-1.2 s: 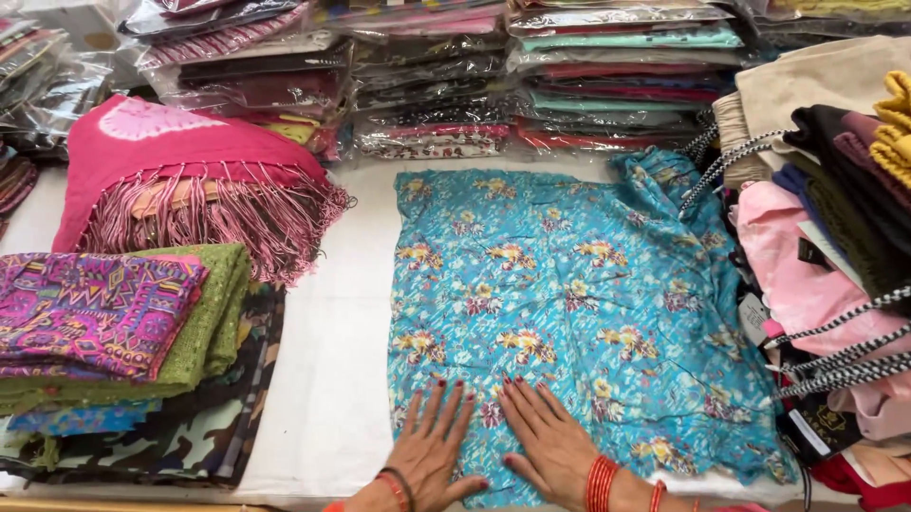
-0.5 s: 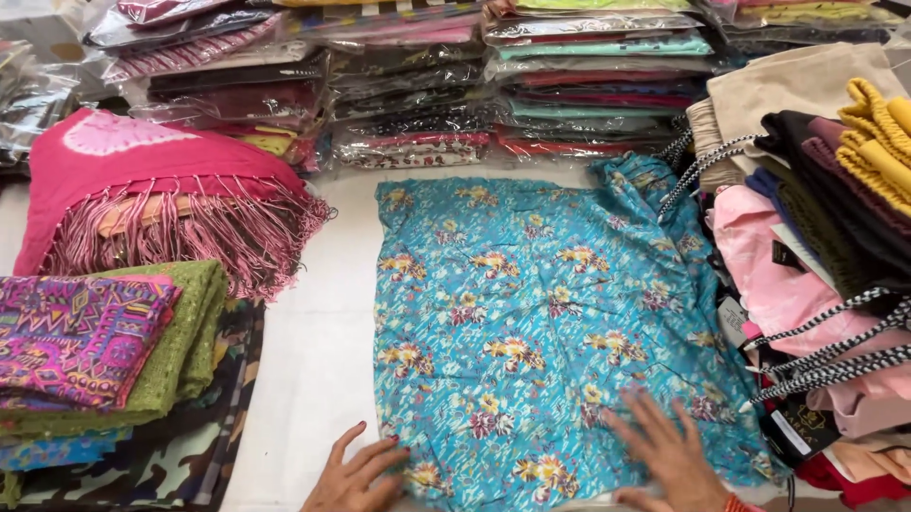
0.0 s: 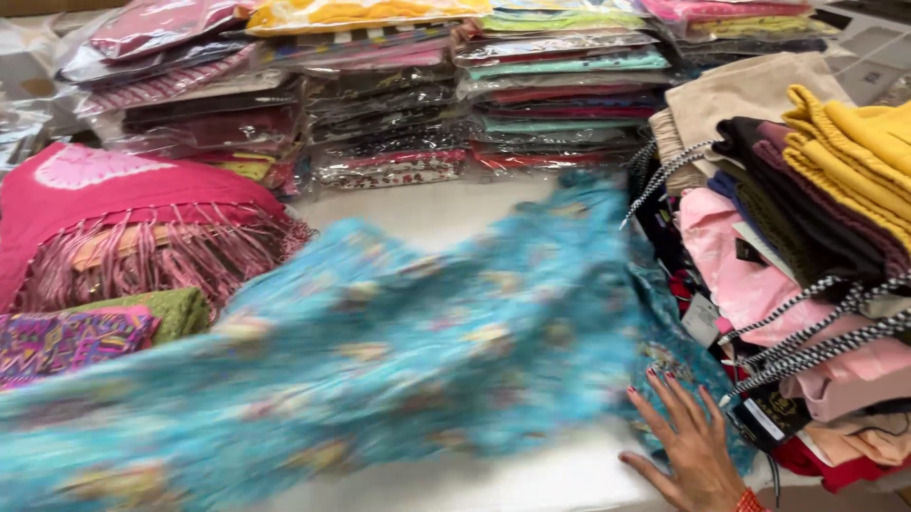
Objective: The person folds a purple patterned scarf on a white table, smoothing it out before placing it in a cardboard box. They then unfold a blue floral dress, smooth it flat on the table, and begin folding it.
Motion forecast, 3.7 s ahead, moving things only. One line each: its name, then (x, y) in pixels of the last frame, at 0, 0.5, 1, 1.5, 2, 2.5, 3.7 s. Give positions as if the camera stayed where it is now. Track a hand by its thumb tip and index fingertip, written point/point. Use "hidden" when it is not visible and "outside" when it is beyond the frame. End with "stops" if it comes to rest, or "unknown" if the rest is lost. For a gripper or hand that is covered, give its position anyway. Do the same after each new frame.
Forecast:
blue floral dress: (427, 348) (458, 331) (435, 329) (421, 350) (418, 344) (418, 346) (413, 351)
left hand: (148, 411)/(151, 388) (106, 358)/(93, 343) (435, 362)/(450, 338) (385, 405)/(383, 366) (390, 400)/(387, 379) (428, 378)/(435, 376) (445, 373)/(449, 343)
right hand: (625, 456)/(635, 390) (701, 466)/(706, 418) (508, 480)/(500, 471) (528, 380)/(507, 357) (468, 374)/(481, 366) (451, 381)/(421, 335) (536, 320)/(528, 313)

